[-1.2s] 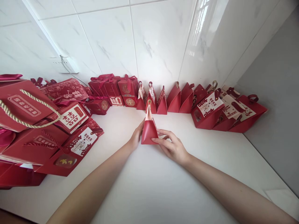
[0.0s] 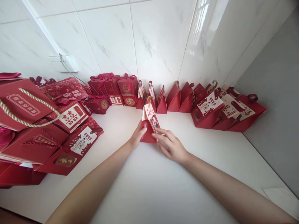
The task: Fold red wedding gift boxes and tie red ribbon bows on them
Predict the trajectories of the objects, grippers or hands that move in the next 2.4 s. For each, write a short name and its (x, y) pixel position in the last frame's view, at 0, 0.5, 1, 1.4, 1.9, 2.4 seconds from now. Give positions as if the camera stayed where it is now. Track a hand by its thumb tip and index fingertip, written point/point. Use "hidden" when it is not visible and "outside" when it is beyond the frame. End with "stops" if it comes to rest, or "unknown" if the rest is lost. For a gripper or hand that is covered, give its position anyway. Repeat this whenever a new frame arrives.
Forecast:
triangular red gift box with cream flap: (149, 126) (160, 133) (163, 143) (167, 147) (169, 148) (170, 149)
left hand: (147, 127)/(150, 120) (157, 150)/(158, 122) (158, 154)/(164, 126) (161, 160)/(168, 129) (162, 162)/(170, 131) (162, 163)/(171, 132)
right hand: (161, 143)/(154, 134) (179, 148)/(172, 126) (179, 127)/(171, 120) (175, 119)/(173, 122) (177, 118)/(176, 123) (176, 119)/(180, 122)

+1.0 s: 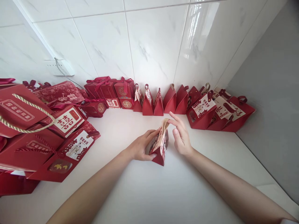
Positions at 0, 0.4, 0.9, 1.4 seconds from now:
triangular red gift box with cream flap: (160, 145) (163, 149) (166, 150) (167, 151)
left hand: (156, 157)/(161, 129) (158, 163)/(164, 132) (160, 164)/(166, 133) (159, 165)/(167, 134)
right hand: (175, 129)/(167, 122) (170, 122)/(169, 125) (172, 121)/(172, 125) (171, 122)/(176, 124)

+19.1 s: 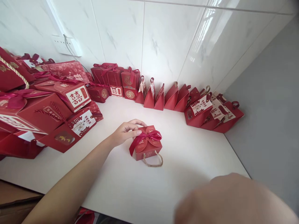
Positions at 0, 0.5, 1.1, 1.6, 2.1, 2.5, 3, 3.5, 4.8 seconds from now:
red gift box with ribbon bow and gold rope handle: (147, 142) (140, 138) (145, 136) (144, 137) (144, 138) (143, 139) (142, 141) (142, 140) (144, 141)
left hand: (142, 132)/(134, 140) (136, 124)/(140, 129) (137, 125)/(142, 127) (141, 130)/(132, 133) (145, 135)/(135, 134) (144, 137)/(133, 135) (143, 138)/(130, 135) (143, 137)/(139, 133) (138, 133)/(138, 131)

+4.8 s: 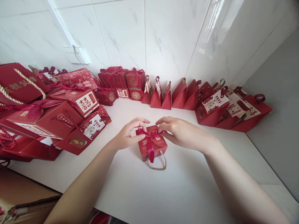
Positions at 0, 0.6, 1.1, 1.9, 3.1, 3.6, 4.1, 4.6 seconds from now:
left hand: (145, 135)/(145, 134) (145, 133)/(137, 139) (151, 148)/(142, 147) (150, 142)/(146, 139) (156, 146)/(162, 142) (152, 145)/(161, 133) (154, 145)/(160, 128) (145, 130)/(147, 125)
right hand: (164, 132)/(158, 136) (165, 134)/(158, 136) (164, 141)/(168, 148) (164, 139)/(160, 141) (163, 134)/(173, 140) (167, 135)/(179, 142) (164, 159)/(175, 165) (172, 139)/(181, 147)

